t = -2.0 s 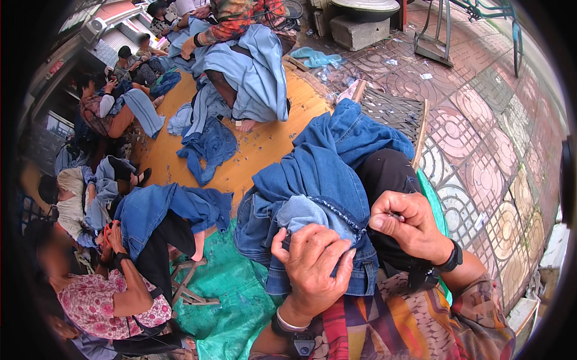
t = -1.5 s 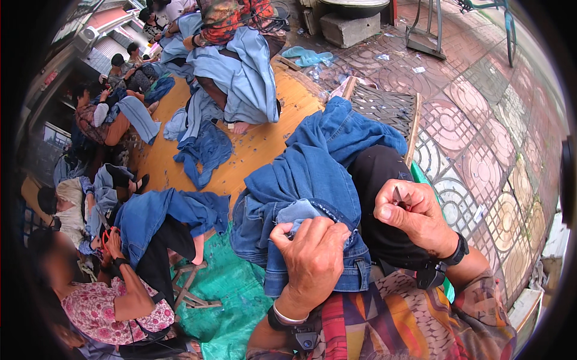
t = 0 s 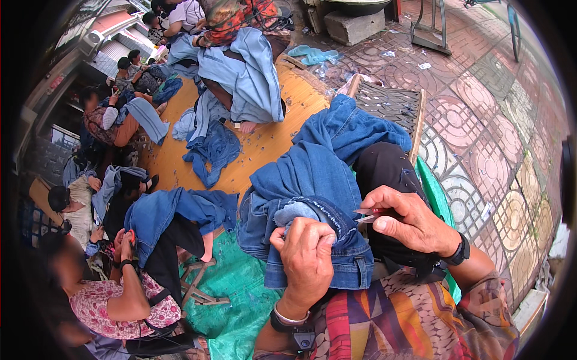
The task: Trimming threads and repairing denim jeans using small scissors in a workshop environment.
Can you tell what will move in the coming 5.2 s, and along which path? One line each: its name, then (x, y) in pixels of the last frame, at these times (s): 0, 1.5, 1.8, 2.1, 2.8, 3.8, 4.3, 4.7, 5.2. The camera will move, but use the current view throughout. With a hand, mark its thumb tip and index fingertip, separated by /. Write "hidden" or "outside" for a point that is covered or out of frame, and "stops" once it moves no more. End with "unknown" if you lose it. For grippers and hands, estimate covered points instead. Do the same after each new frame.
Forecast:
dark blue denim jeans: (316, 184) (300, 195) (310, 187) (315, 182) (313, 181) (301, 186) (305, 180) (303, 178) (303, 174)
small red-handled thread snips: (369, 215) hidden (388, 189) (372, 218) (395, 189) (337, 254) (379, 201) (351, 211) (370, 191)
left hand: (332, 232)/(329, 235) (401, 255)/(392, 241) (342, 252)/(322, 236) (338, 246)/(328, 233) (323, 242)/(315, 231) (289, 247)/(290, 212) (319, 227)/(305, 204) (332, 215)/(313, 199) (348, 219)/(341, 197)
right hand: (370, 226)/(369, 212) (433, 171)/(428, 162) (387, 201)/(380, 190) (358, 229)/(359, 219) (382, 192)/(387, 188) (349, 245)/(331, 235) (366, 221)/(363, 210) (334, 220)/(335, 195) (351, 206)/(351, 203)

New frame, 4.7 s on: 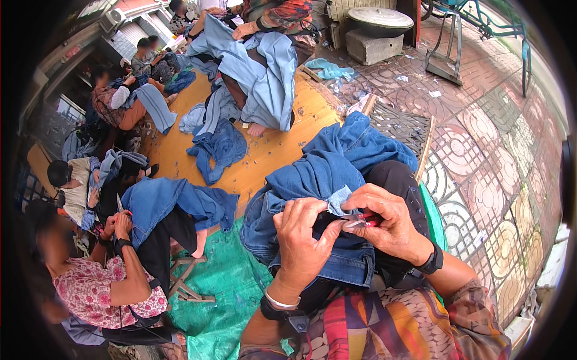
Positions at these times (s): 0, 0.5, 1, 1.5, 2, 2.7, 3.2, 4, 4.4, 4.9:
dark blue denim jeans: (320, 184) (321, 181) (321, 181) (319, 183) (318, 183) (317, 184) (314, 190) (316, 193) (312, 195) (309, 199)
small red-handled thread snips: (362, 220) (381, 204) (379, 221) (373, 216) (368, 218) (390, 201) (394, 210) (397, 213) (354, 248) (362, 272)
left hand: (342, 223)/(327, 207) (358, 229)/(354, 207) (360, 226)/(352, 216) (349, 215)/(350, 215) unknown
right hand: (345, 228)/(350, 204) (362, 216)/(362, 214) (363, 225)/(369, 218) (372, 230)/(375, 212) (369, 229)/(375, 208) (374, 220)/(377, 202) (374, 222)/(381, 216) (378, 228)/(383, 215) (365, 242)/(352, 229) (356, 257)/(347, 248)

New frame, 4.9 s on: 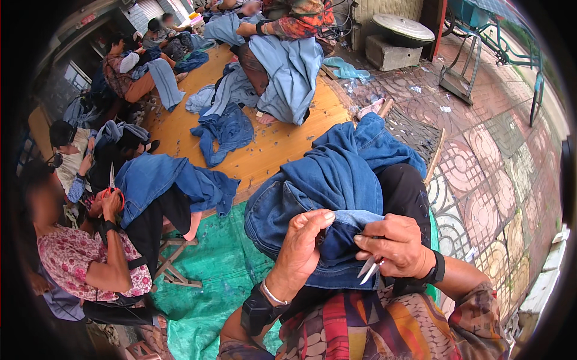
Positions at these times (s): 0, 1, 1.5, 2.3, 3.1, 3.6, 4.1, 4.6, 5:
small red-handled thread snips: (371, 267) (388, 223) (378, 238) (385, 243) (401, 215) (395, 211) (383, 226) (393, 198) (381, 199)
left hand: (326, 215)/(335, 214) (354, 240)/(358, 224) (350, 235)/(349, 224) (353, 243)/(353, 227) (350, 230)/(351, 220) (339, 223)/(340, 213) (346, 228)/(346, 219) (348, 218)/(347, 214) (344, 217)/(342, 208)
right hand: (366, 252)/(361, 241) (367, 234)/(371, 223) (369, 247)/(363, 225) (379, 248)/(376, 227) (380, 230)/(381, 215) (371, 222)/(370, 204) (378, 224)/(374, 212) (373, 211)/(378, 214) (364, 208)/(369, 206)

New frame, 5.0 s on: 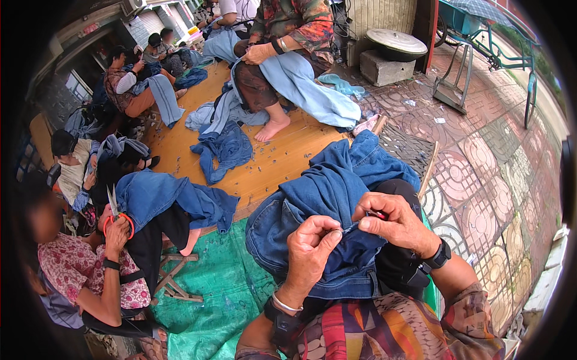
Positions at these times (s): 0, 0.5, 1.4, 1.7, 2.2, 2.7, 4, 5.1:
dark blue denim jeans: (325, 202) (328, 201) (336, 199) (339, 198) (340, 197) (339, 198) (331, 200) (330, 201)
small red-handled thread snips: (375, 214) (388, 188) (393, 202) (387, 231) (379, 234) (379, 233) (367, 227) (369, 223)
left hand: (340, 233)/(339, 224) (350, 237)/(347, 233) (345, 239)/(343, 234) (341, 237)/(339, 231) (344, 237)/(343, 234) (344, 237)/(343, 233) (350, 237)/(349, 232) (357, 237)/(355, 231)
right hand: (359, 224)/(364, 222) (374, 209)/(365, 203) (390, 209)/(383, 215) (389, 235)/(383, 234) (379, 236)/(374, 237) (378, 234)/(374, 238) (371, 233)/(374, 225) (373, 229)/(378, 221)

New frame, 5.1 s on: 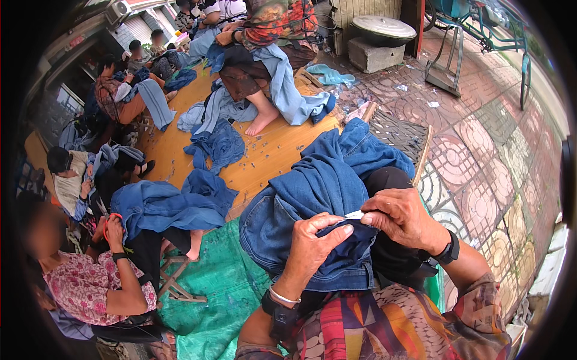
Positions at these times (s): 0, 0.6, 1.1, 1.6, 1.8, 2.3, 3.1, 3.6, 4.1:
small red-handled thread snips: (359, 215) (359, 219) (359, 220) (360, 226) (361, 223) (365, 229) (363, 229) (361, 228) (352, 235)
left hand: (349, 230)/(346, 223) (354, 229)/(351, 222) (357, 230)/(353, 221) (359, 230)/(354, 222) (359, 231)/(354, 221) (364, 234)/(355, 206) (361, 236)/(353, 207) (364, 236)/(353, 207) (360, 239)/(347, 208)
right hand: (364, 221)/(369, 212) (365, 229)/(370, 213) (368, 226)/(374, 213) (372, 232)/(377, 218) (373, 230)/(379, 219) (374, 235)/(381, 223) (375, 233)/(383, 224) (372, 229)/(379, 221) (360, 240)/(361, 227)

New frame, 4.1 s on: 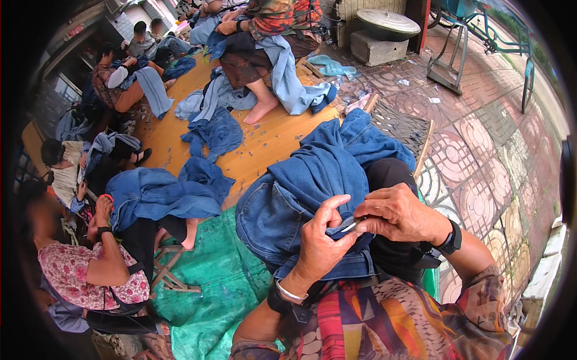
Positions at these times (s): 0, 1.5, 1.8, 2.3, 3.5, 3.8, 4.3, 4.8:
dark blue denim jeans: (316, 184) (314, 190) (313, 189) (314, 187) (311, 196) (314, 194) (311, 202) (312, 196)
small red-handled thread snips: (352, 225) (344, 229) (344, 231) (342, 227) (382, 228) (390, 225) (388, 215) (387, 216)
left hand: (360, 229)/(348, 197) (357, 232)/(345, 199) (356, 232)/(345, 198) (359, 224)/(346, 191) (340, 256)/(329, 235) (338, 257)/(334, 234) (327, 278)/(318, 256) (329, 263)/(312, 241)
right hand: (361, 231)/(362, 217) (353, 236)/(356, 225) (355, 238)/(356, 223) (353, 234)/(357, 219) (377, 231)/(370, 224) (383, 232)/(376, 224) (371, 223)/(376, 214) (376, 229)/(377, 214)

